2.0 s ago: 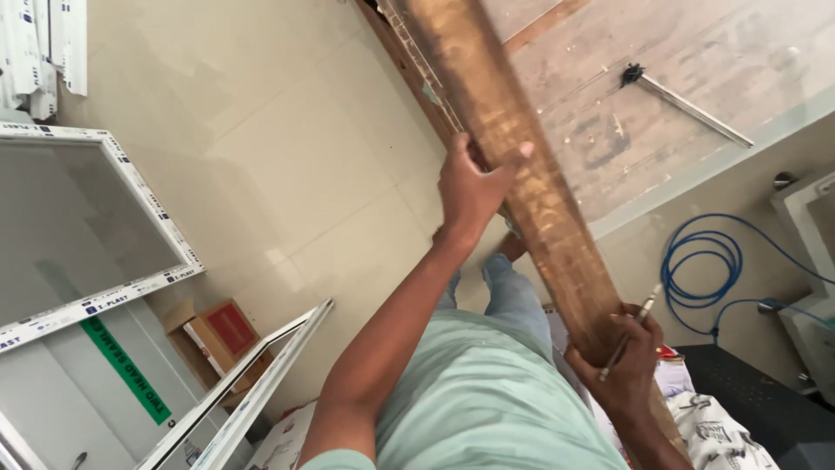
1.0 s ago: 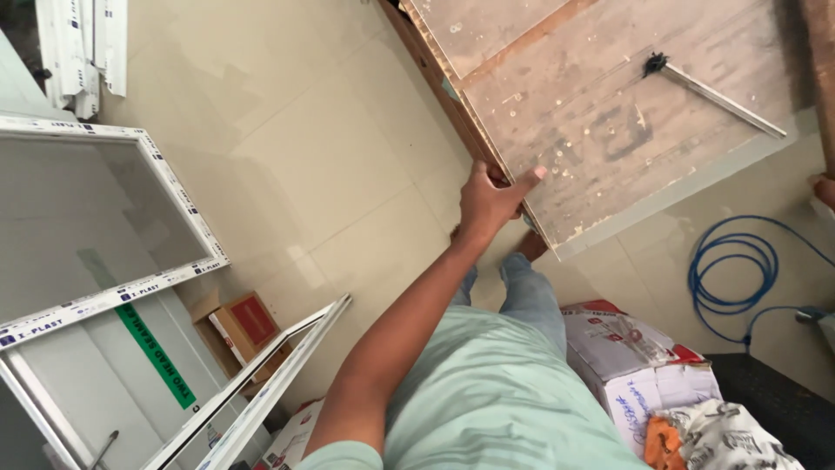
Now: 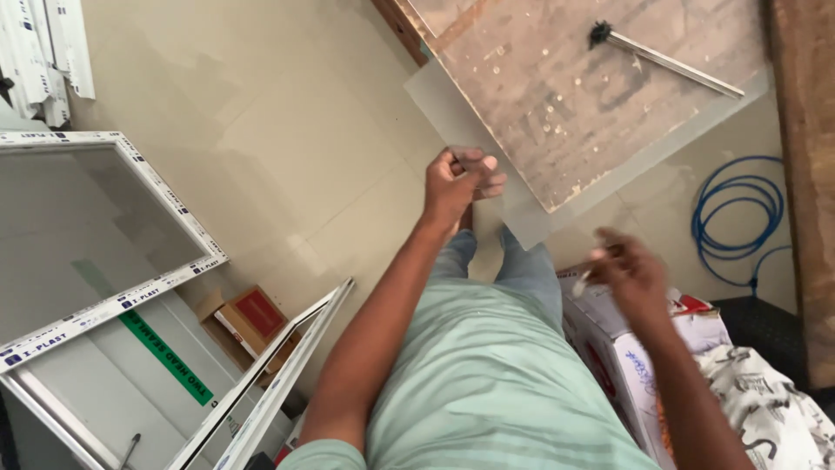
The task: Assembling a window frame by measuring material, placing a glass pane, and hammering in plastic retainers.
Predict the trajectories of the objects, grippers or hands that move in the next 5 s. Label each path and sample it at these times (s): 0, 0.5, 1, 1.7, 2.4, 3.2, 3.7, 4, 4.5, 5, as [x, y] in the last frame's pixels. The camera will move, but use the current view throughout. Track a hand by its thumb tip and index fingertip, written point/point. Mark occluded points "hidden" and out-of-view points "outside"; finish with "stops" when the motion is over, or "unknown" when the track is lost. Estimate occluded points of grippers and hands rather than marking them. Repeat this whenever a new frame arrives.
pen-shaped glass cutter: [590, 272] [540, 273] [540, 269] [576, 259] [554, 249] [658, 175] [584, 174] [530, 208] [497, 204] [510, 234]
long frosted glass pane: [594, 91] [594, 110] [594, 113] [590, 108] [596, 106] [585, 74] stops
narrow frosted glass strip: hidden hidden hidden hidden [471, 149] [507, 160] [485, 159] [485, 165] stops
left hand: [490, 160]/[478, 155] [427, 112]/[459, 137] [427, 114]/[457, 145] [428, 113]/[457, 145] [432, 113]/[460, 145] [418, 173]/[428, 175] [408, 184]/[428, 178] [417, 198]/[434, 183] stops
right hand: [596, 254]/[598, 235] [544, 291]/[538, 275] [543, 292]/[536, 276] [545, 276]/[547, 271] [517, 244]/[514, 239] [700, 142]/[657, 155] [609, 149]/[580, 162] [501, 185]/[503, 176] [470, 179]/[473, 170] [483, 218]/[489, 214]

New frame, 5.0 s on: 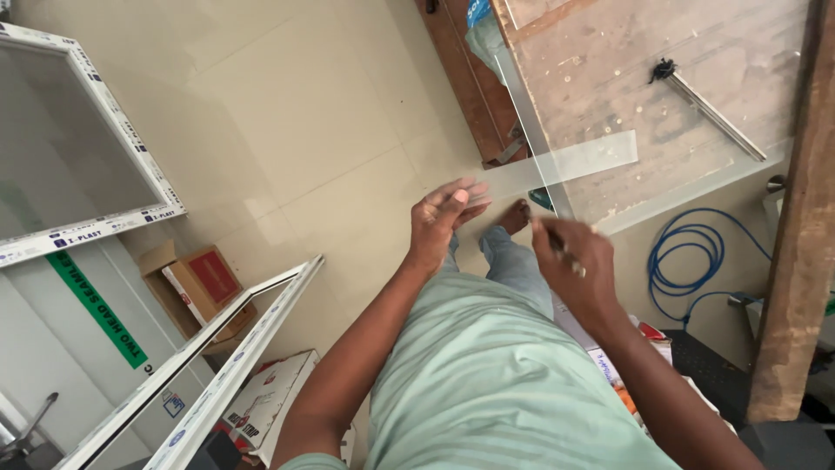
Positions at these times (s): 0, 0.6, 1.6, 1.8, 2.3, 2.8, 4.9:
long wooden plank: [804, 222] [804, 222] [804, 222] [804, 222] [804, 222] [804, 222] outside
pen-shaped glass cutter: [558, 244] [607, 180] [644, 171] [649, 140] [651, 123] stops
narrow frosted glass strip: [535, 172] [529, 170] [557, 160] [524, 156] [522, 94] outside hidden
left hand: [461, 192]/[472, 181] [443, 195]/[458, 189] [526, 173]/[521, 172] [506, 171]/[502, 168] [502, 93]/[485, 101] outside unknown
right hand: [537, 224]/[542, 221] [596, 173]/[603, 147] [646, 152]/[655, 127] [654, 158]/[677, 123] [604, 74]/[617, 25] outside outside

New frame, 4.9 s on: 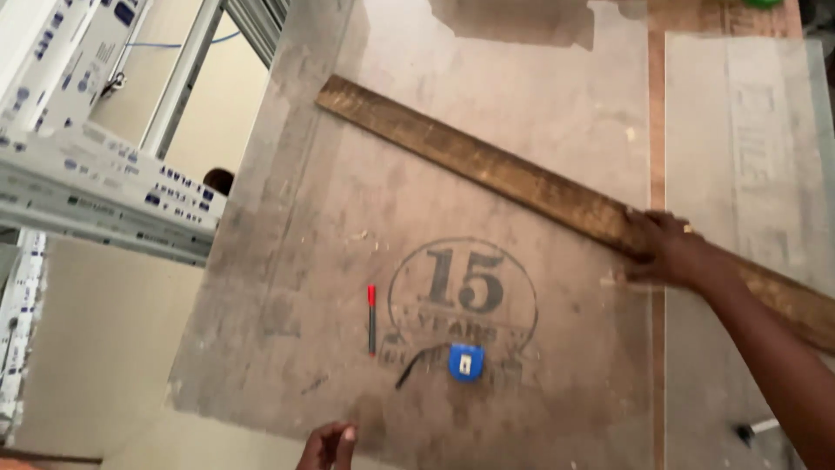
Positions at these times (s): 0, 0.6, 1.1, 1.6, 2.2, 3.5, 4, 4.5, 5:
long wooden plank: [587, 211] [568, 201] [538, 330] [544, 330] [551, 365] [310, 358] [240, 419] stops
pen-shaped glass cutter: [794, 468] [794, 468] [794, 468] [794, 468] [794, 468] [794, 468] [825, 452] [683, 397] [553, 383]
metal rod with black tip: [770, 424] [770, 424] [770, 424] [770, 424] [770, 424] [770, 424] [797, 407] [715, 393] [590, 422]
right hand: [621, 281]/[633, 214] [575, 275]/[581, 211] [466, 297]/[495, 241] outside outside [795, 462]/[830, 450] outside/[834, 465] [711, 420]/[697, 408] [594, 421]/[595, 399]

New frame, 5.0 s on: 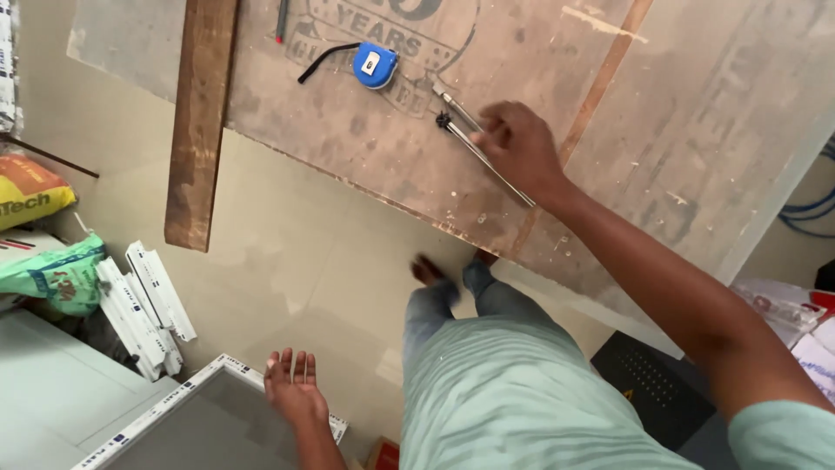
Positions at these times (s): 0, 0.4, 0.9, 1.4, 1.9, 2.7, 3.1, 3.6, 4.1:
long frosted glass pane: [698, 131] [698, 131] [698, 131] [698, 131] [717, 156] [778, 242] [704, 344] [637, 355] [632, 175]
left hand: [270, 361]/[275, 353] [312, 350]/[315, 339] [563, 353]/[548, 324] [626, 367]/[626, 309] [633, 359]/[633, 310] [611, 425]/[619, 400] outside outside outside
right hand: [479, 138]/[488, 116] [736, 241]/[767, 223] [748, 322]/[793, 304] [744, 282]/[783, 261] [731, 249]/[745, 232] [783, 348]/[797, 333] [705, 459]/[733, 452] [681, 459]/[661, 438] [694, 69]/[660, 85]

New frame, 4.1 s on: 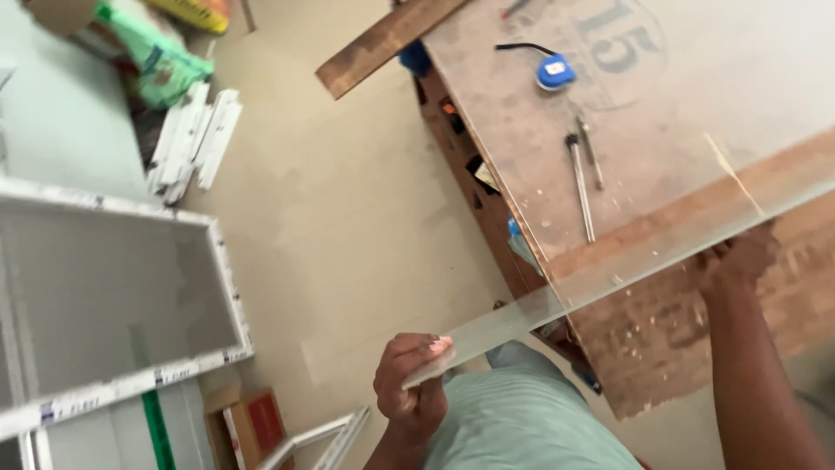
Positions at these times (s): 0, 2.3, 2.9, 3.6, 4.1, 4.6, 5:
long frosted glass pane: [691, 235] outside outside outside outside outside outside
right hand: [770, 217]/[737, 218] outside outside outside outside outside outside

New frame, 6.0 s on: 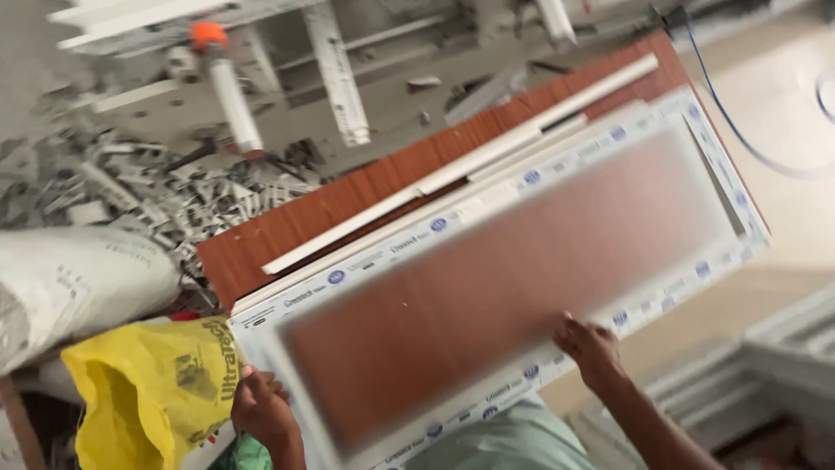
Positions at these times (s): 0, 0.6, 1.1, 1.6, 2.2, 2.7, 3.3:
left hand: [247, 369]/[265, 373] [248, 369]/[277, 384] [264, 361]/[291, 371] [271, 358]/[291, 370] [279, 361]/[283, 362] [303, 348]/[305, 346] [280, 384]/[291, 381]
right hand: [572, 320]/[579, 334] [573, 321]/[589, 336] [580, 313]/[594, 329] [585, 313]/[594, 326] [586, 311]/[599, 333] [582, 310]/[591, 319] [566, 313]/[573, 318]

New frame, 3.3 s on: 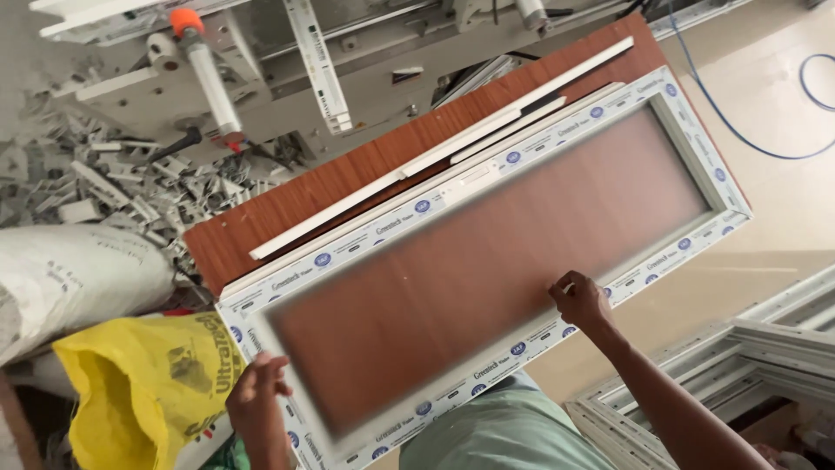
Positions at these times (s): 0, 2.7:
long frosted glass pane: [489, 268] [495, 228]
left hand: [267, 359]/[278, 358] [390, 204]/[382, 205]
right hand: [549, 288]/[557, 293] outside

